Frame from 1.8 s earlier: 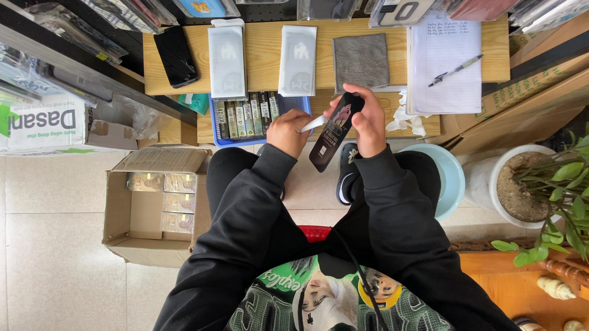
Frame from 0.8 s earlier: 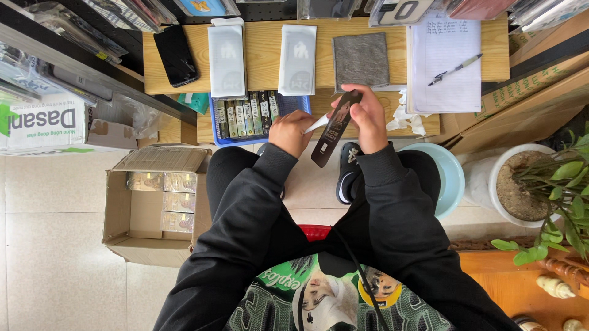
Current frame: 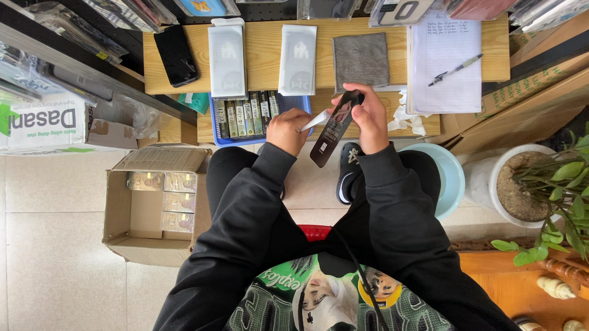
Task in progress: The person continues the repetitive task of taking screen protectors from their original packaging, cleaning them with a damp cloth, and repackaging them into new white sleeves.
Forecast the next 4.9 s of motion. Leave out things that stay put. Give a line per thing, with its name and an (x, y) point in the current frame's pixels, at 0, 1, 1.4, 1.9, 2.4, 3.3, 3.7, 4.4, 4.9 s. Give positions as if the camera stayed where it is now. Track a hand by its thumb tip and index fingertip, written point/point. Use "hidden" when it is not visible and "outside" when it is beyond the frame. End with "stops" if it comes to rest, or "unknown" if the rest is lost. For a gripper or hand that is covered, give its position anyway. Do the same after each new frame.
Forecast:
black glass screen protector: (337, 128) (373, 94) (373, 94) (373, 95) (365, 96) (355, 90) hidden hidden hidden
white translucent sleeve: (315, 121) (313, 115) (313, 116) (313, 116) (314, 116) (332, 116) (321, 126) (323, 129) (320, 133)
left hand: (308, 125)/(312, 123) (302, 120)/(307, 115) (302, 121)/(308, 115) (303, 121)/(308, 116) (304, 121)/(309, 116) (326, 126)/(326, 124) (312, 112)/(321, 125) (323, 119)/(321, 125) (322, 118)/(320, 123)
right hand: (355, 108)/(345, 87) (410, 79)/(399, 75) (413, 79)/(399, 76) (411, 79)/(400, 76) (400, 79)/(396, 76) (346, 95)/(364, 75) (331, 109)/(335, 84) (332, 109)/(334, 101) (330, 115)/(334, 113)

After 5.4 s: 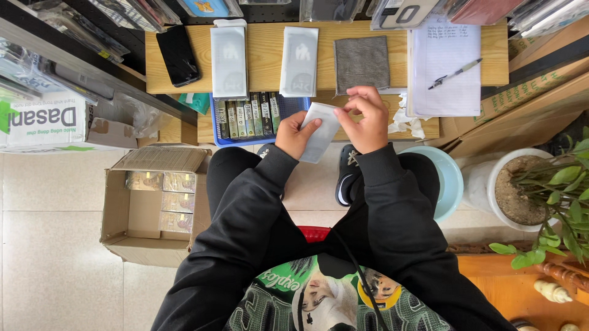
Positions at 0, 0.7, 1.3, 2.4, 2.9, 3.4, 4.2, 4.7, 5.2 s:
white translucent sleeve: (319, 131) (316, 106) (316, 106) (306, 103) (320, 105) (318, 105) (311, 100) (297, 95) (232, 61)
left hand: (320, 119)/(319, 121) (305, 109)/(287, 102) (315, 110)/(285, 112) (285, 99)/(271, 81) (317, 115)/(292, 104) (313, 111)/(288, 108) (293, 101)/(287, 104) (288, 102)/(292, 95) (232, 79)/(209, 59)
right hand: (338, 108)/(345, 114) (328, 108)/(339, 104) (322, 108)/(347, 109) (327, 113)/(329, 90) (321, 110)/(345, 98) (320, 108)/(338, 106) (332, 104)/(335, 108) (323, 114)/(318, 104) (312, 121)/(311, 115)

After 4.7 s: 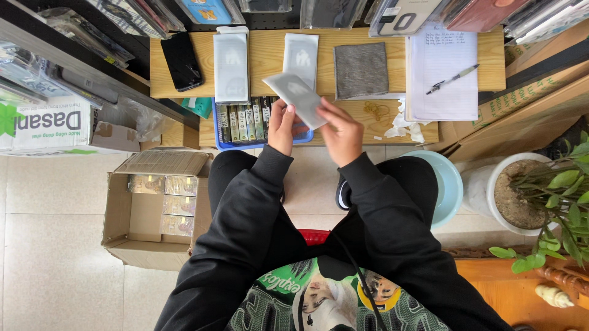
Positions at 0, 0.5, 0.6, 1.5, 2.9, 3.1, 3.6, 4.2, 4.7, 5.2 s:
white translucent sleeve: (297, 99) (234, 65) (229, 60) (232, 61) (233, 60) (232, 66) stops
white translucent sleeve: (300, 57) (300, 57) (300, 57) (300, 57) (300, 57) (300, 57) (299, 68) (314, 94) (295, 127) (299, 128)
left hand: (288, 106)/(293, 99) (233, 84)/(212, 64) (225, 79)/(220, 70) (247, 90)/(226, 78) (251, 89)/(216, 72) (278, 83)/(262, 64) (295, 94)/(283, 95) (304, 127)/(294, 124) (283, 114)/(313, 110) (289, 111)/(321, 116)
right hand: (322, 118)/(317, 108) (312, 124)/(311, 118) (309, 127)/(309, 122) (308, 131)/(307, 125) (304, 139)/(303, 130) (304, 136)/(304, 128) (306, 135)/(306, 128) (312, 119)/(314, 121) (301, 147)/(301, 153) (300, 149)/(303, 157)

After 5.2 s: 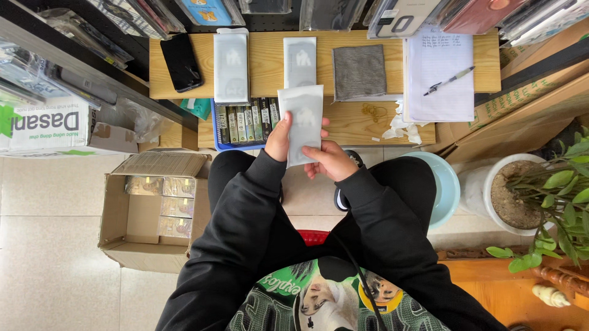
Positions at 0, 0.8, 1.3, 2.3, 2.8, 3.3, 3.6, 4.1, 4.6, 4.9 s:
white translucent sleeve: (301, 125) (307, 127) (332, 164) (335, 173) (324, 160) (319, 153) (313, 151) (310, 152) (283, 138) (274, 129)
black glass screen protector: hidden (310, 84) (349, 126) (387, 117) (333, 144) (324, 143) (319, 140) (318, 144) (290, 124) (281, 120)
left hand: (290, 110)/(322, 115) (295, 116)/(327, 128) (321, 146)/(354, 165) (333, 160)/(358, 173) (316, 132)/(352, 149) (306, 123)/(343, 142) (300, 123)/(335, 133) (304, 127)/(332, 129) (264, 104)/(300, 104) (257, 103)/(299, 103)
right hand: (301, 148)/(303, 156) (307, 151)/(307, 148) (372, 138)/(341, 102) (424, 97)/(404, 77) (357, 108)/(341, 94) (349, 114)/(338, 107) (339, 127)/(335, 99) (325, 137)/(322, 105) (292, 174)/(277, 145) (285, 192)/(269, 162)

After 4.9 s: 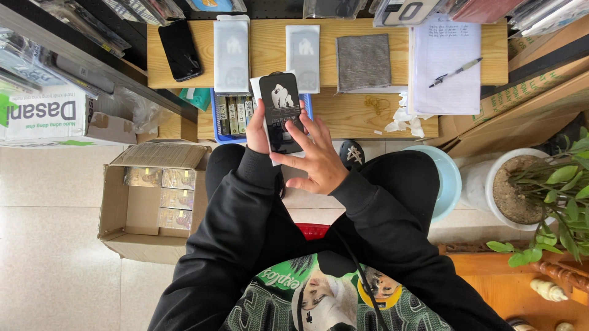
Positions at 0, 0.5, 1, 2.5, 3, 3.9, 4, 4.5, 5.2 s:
white translucent sleeve: (275, 122) (303, 138) (292, 129) (310, 143) (306, 136) (277, 117) (275, 114) (265, 105) (273, 113)
black glass screen protector: (283, 113) (312, 131) (299, 119) (317, 138) (313, 130) (283, 106) (280, 104) (265, 95) (280, 102)
left hand: (258, 96)/(301, 96) (296, 113)/(322, 116) (280, 105)/(313, 106) (309, 123)/(331, 127) (296, 115)/(325, 126) (260, 96)/(297, 88) (259, 94)/(298, 87) (242, 89)/(272, 75) (258, 95)/(291, 84)
right hand: (286, 187)/(270, 157) (321, 145)/(304, 113) (303, 178)/(286, 139) (327, 133)/(333, 91) (330, 126)/(337, 86) (312, 145)/(304, 114) (311, 146)/(303, 116) (307, 148)/(298, 124) (300, 168)/(288, 137)

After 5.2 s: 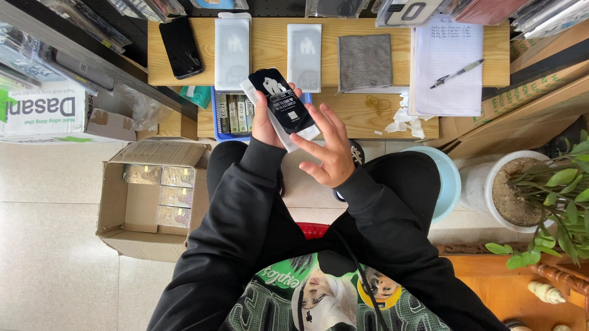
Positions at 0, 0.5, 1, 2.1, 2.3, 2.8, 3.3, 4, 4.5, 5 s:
white translucent sleeve: (274, 112) (275, 114) (273, 113) (311, 128) (290, 118) (299, 118) (316, 130) (312, 123) (303, 119) (304, 122)
black glass screen protector: (281, 101) (275, 101) (282, 103) (323, 128) (301, 134) (310, 136) (329, 128) (337, 130) (344, 135) (343, 134)
left hand: (259, 94)/(292, 83) (250, 91)/(286, 82) (264, 93)/(277, 84) (333, 150)/(318, 91) (307, 115)/(297, 90) (306, 119)/(300, 82) (331, 162)/(321, 91) (336, 151)/(316, 90) (320, 127)/(307, 97) (322, 126)/(310, 95)
right hand: (300, 167)/(289, 136) (315, 153)/(306, 124) (303, 169)/(291, 140) (344, 129)/(339, 95) (328, 159)/(306, 127) (330, 149)/(308, 127) (345, 142)/(333, 103) (354, 117)/(328, 95) (379, 111)/(327, 100) (379, 104)/(324, 114)

